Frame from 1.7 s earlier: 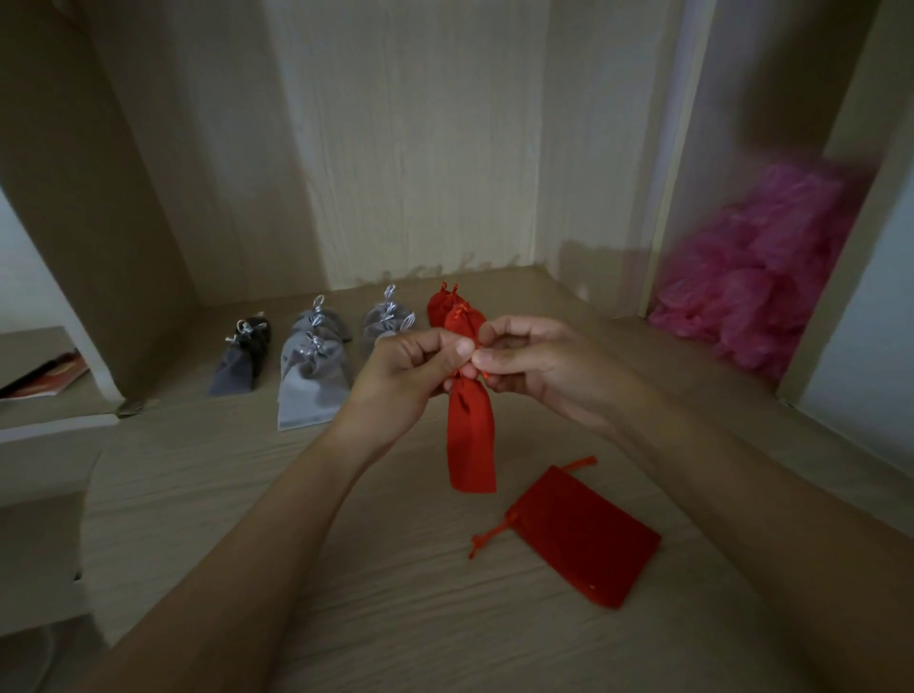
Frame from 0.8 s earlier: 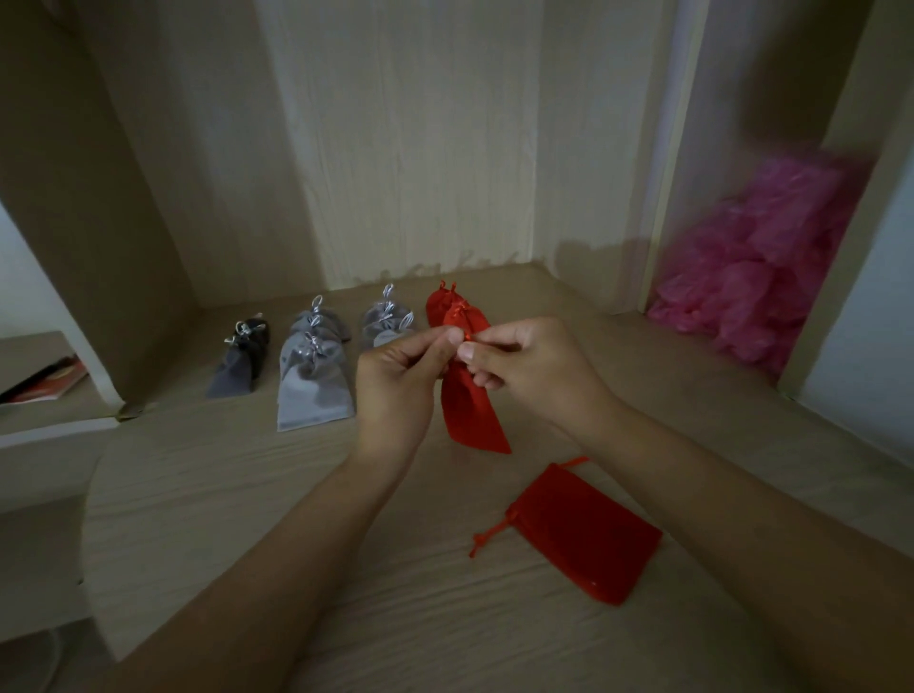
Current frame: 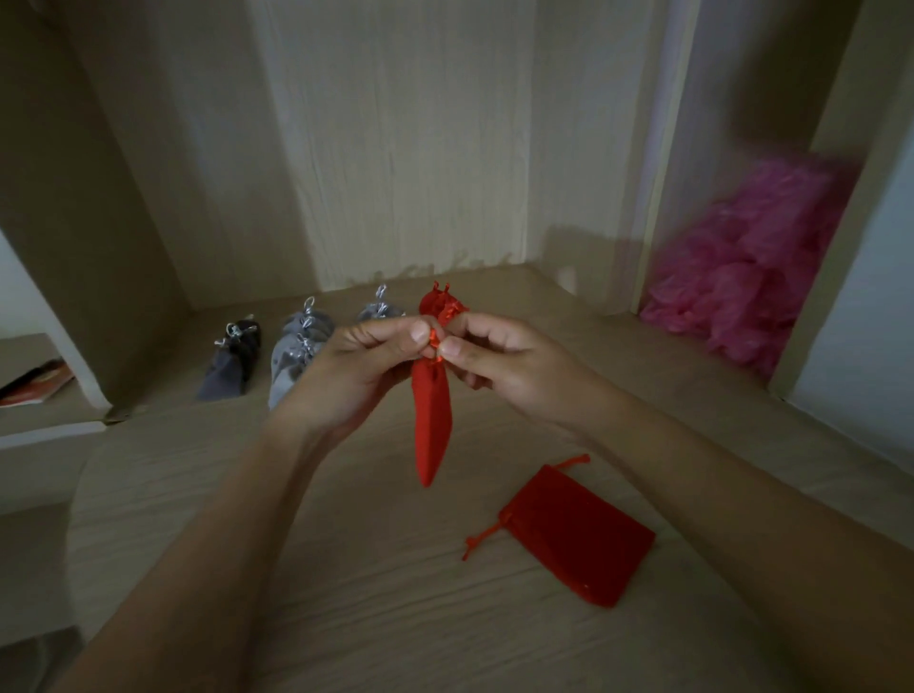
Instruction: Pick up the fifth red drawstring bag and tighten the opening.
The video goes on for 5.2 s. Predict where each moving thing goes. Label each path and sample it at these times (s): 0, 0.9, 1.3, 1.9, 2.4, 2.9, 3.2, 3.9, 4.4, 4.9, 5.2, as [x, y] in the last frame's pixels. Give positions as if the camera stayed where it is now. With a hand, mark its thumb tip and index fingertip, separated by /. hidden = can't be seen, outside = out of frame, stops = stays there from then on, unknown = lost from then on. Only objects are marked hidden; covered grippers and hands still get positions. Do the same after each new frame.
red drawstring bag: [431, 416] [431, 446] [437, 430] [450, 413] [460, 408] [455, 406] [457, 403] [434, 398] [453, 415] [462, 406] [501, 406]
left hand: [437, 327]/[452, 346] [445, 368]/[465, 351] [449, 358]/[459, 331] [455, 348]/[457, 345] [451, 334]/[459, 320] [450, 333]/[454, 310] [451, 334]/[456, 309] [446, 333]/[450, 326] [459, 371]/[474, 355] [454, 353]/[448, 356] [461, 359]/[458, 357]
right hand: [436, 345]/[429, 361] [445, 380]/[454, 388] [448, 366]/[453, 371] [475, 352]/[461, 365] [464, 348]/[458, 338] [457, 346]/[461, 330] [458, 346]/[467, 330] [449, 348]/[447, 333] [479, 364]/[470, 355] [485, 365]/[479, 353] [494, 358]/[493, 349]

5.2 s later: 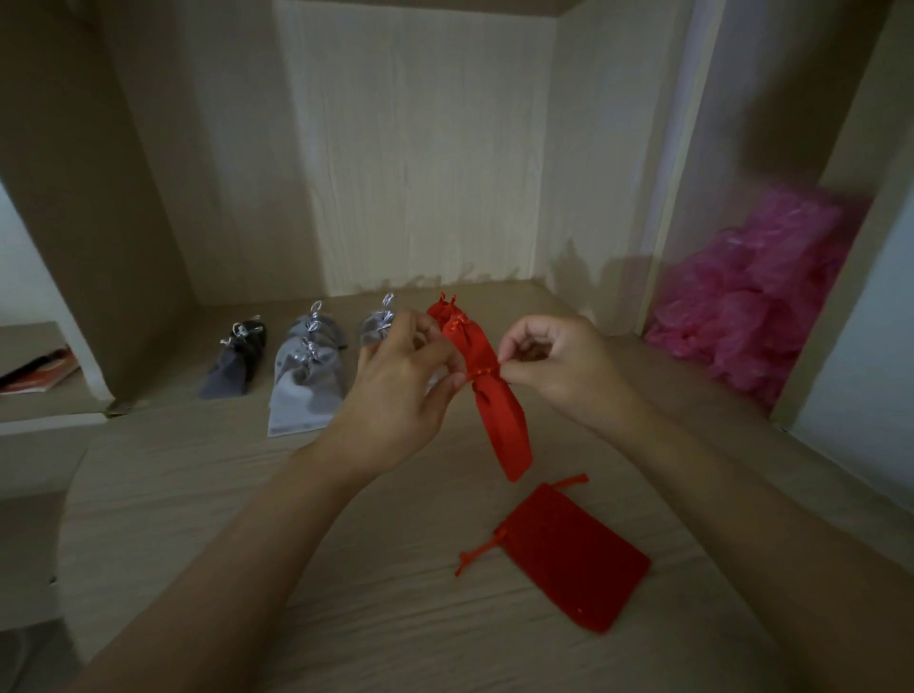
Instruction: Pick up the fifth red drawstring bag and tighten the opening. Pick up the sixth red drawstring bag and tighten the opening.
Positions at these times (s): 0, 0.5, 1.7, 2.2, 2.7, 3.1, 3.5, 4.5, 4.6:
red drawstring bag: [503, 421] [512, 416] [489, 370] [472, 355] stops
red drawstring bag: [574, 556] [574, 556] [574, 556] [552, 524] [498, 427] [504, 414] [493, 409] [454, 425] [442, 434]
left hand: [465, 373]/[462, 370] [487, 384]/[487, 389] [478, 344]/[466, 353] [524, 491]/[510, 481] [480, 391]/[469, 391] [453, 405]/[469, 373] [429, 348]/[412, 393] [385, 325]/[395, 337] [400, 330]/[417, 327]
right hand: [498, 373]/[497, 364] [508, 355]/[501, 363] [537, 398]/[533, 400] [520, 391]/[523, 408] [503, 378]/[492, 371] [510, 369]/[501, 360] [550, 331]/[573, 379] [531, 317]/[540, 350] [507, 331]/[507, 339]

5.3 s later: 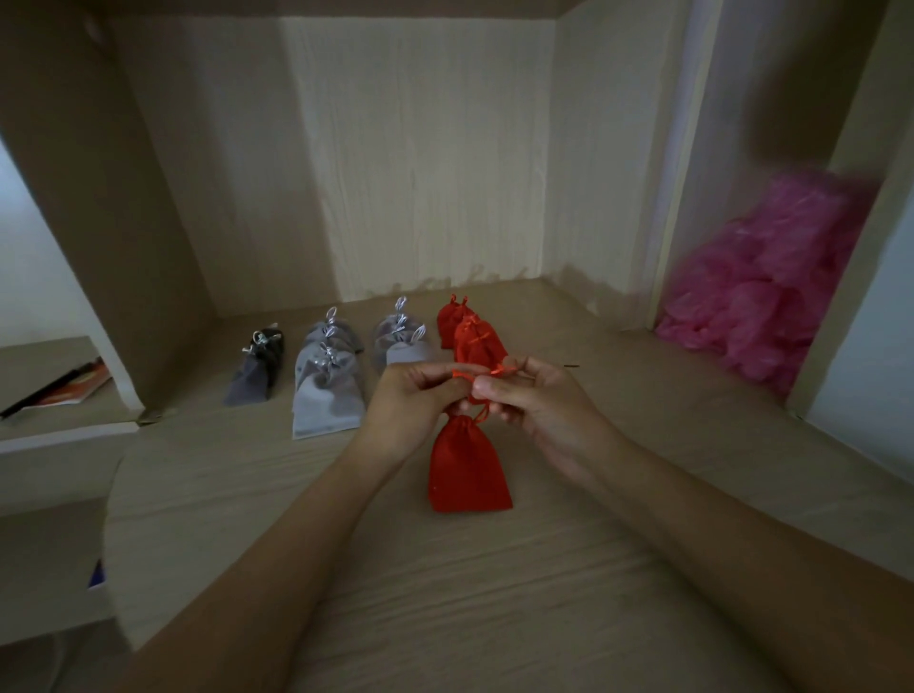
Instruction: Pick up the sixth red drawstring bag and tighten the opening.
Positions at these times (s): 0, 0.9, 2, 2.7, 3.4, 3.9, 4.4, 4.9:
red drawstring bag: [467, 467] [459, 482] [469, 417] [503, 394] [499, 397] [515, 420] [474, 419] [474, 408]
left hand: [469, 383]/[487, 361] [467, 350]/[468, 374] [459, 350]/[453, 358] [480, 412]/[477, 419] [486, 395]/[482, 430] [507, 427]/[504, 444] [453, 358]/[475, 384] [445, 346]/[472, 347]
right hand: [473, 386]/[493, 369] [457, 411]/[448, 406] [503, 365]/[500, 368] [540, 345]/[540, 348] [512, 340]/[514, 354] [500, 353]/[505, 360] [506, 389]/[502, 376] [499, 375]/[493, 393]

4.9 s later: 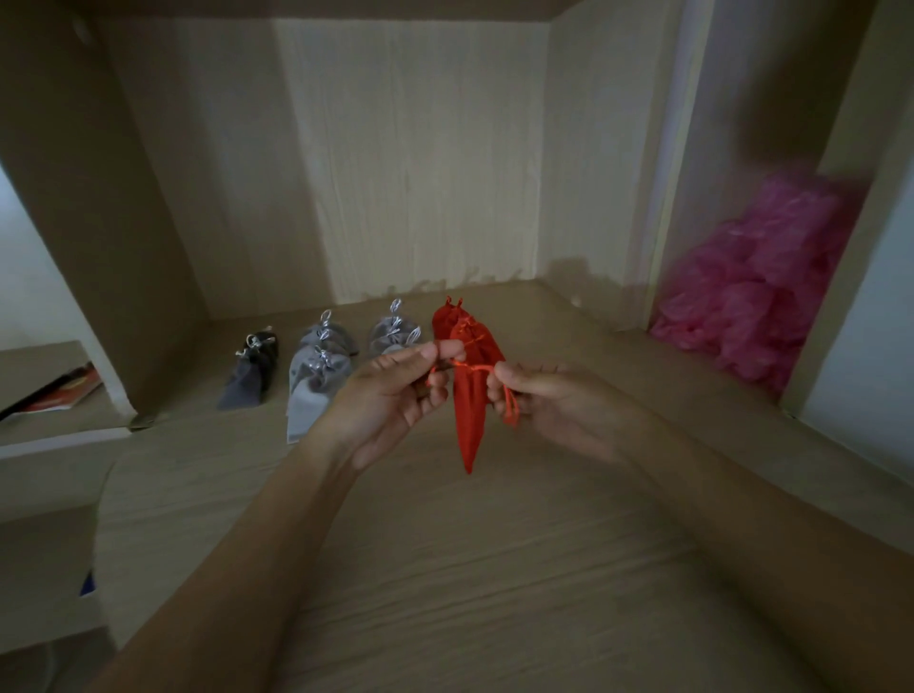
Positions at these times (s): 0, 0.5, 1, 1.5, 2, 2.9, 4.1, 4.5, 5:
red drawstring bag: [470, 410] [459, 407] [456, 416] [486, 441] [483, 422] [472, 423] [448, 437] [450, 440] [436, 427]
left hand: [440, 349]/[467, 349] [446, 362]/[457, 362] [446, 360]/[454, 350] [463, 379]/[473, 369] [465, 371]/[460, 357] [452, 362]/[463, 351] [462, 376]/[471, 366] [466, 379]/[479, 375] [461, 359]/[477, 356]
right hand: [495, 377]/[489, 395] [477, 369]/[461, 371] [482, 365]/[475, 381] [481, 370]/[470, 372] [486, 363]/[467, 364] [500, 351]/[483, 348] [471, 371]/[471, 362] [474, 368]/[464, 355] [472, 358]/[460, 336]

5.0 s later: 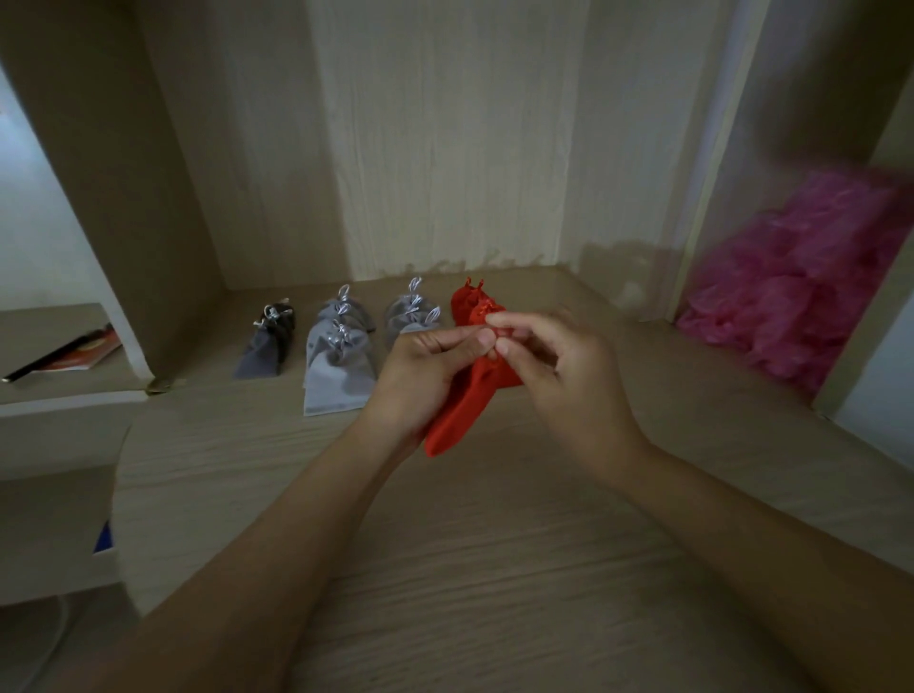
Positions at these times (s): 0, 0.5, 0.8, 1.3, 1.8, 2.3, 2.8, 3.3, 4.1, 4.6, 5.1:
red drawstring bag: [460, 407] [462, 417] [483, 424] [468, 398] [478, 390] [478, 413] [479, 422] [506, 446] [520, 407] [516, 408] [551, 416]
left hand: [489, 339]/[505, 336] [493, 333]/[508, 352] [492, 335]/[505, 343] [480, 324]/[490, 320] [488, 326]/[504, 332] [480, 330]/[499, 338] [485, 343]/[501, 328] [515, 386]/[511, 375] [499, 327]/[500, 317] [506, 327]/[498, 308] [521, 341]/[505, 345]
right hand: [501, 338]/[490, 314] [495, 345]/[503, 341] [491, 350]/[496, 344] [481, 341]/[484, 336] [490, 340]/[483, 355] [484, 346]/[471, 344] [487, 354]/[482, 361] [507, 374]/[519, 387] [508, 340]/[497, 332] [506, 337]/[498, 339] [526, 352]/[514, 363]

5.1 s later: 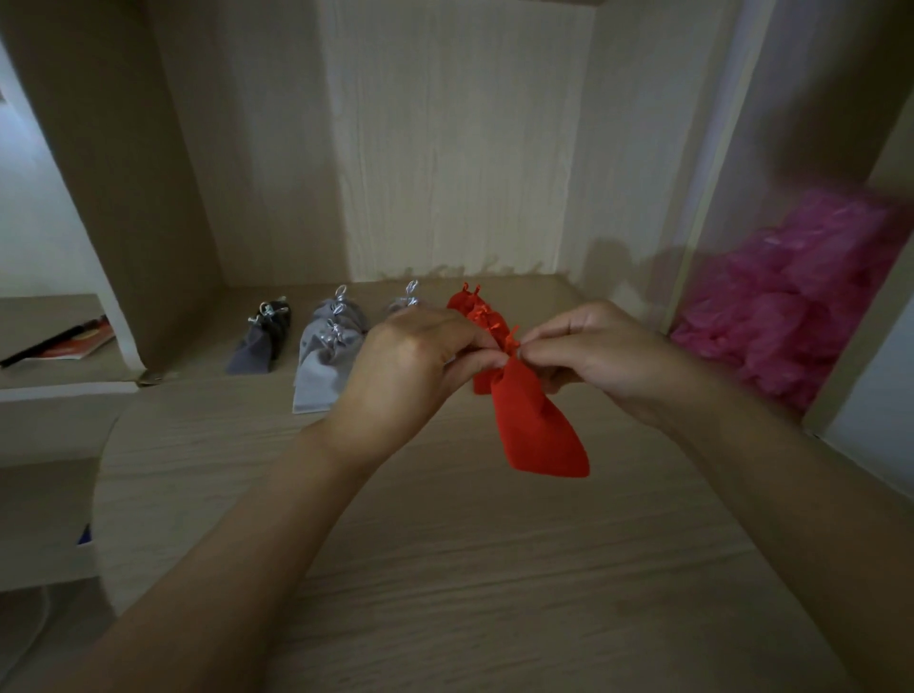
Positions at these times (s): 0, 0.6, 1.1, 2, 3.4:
red drawstring bag: [536, 421] [536, 396] [532, 389] [538, 370] [511, 377]
left hand: [508, 346]/[492, 349] [492, 324]/[477, 335] [485, 330]/[494, 348] [499, 341]/[513, 356] [495, 364]/[491, 360]
right hand: [513, 357]/[500, 368] [521, 332]/[530, 334] [527, 320]/[527, 324] [521, 314]/[519, 327] [574, 384]/[581, 382]

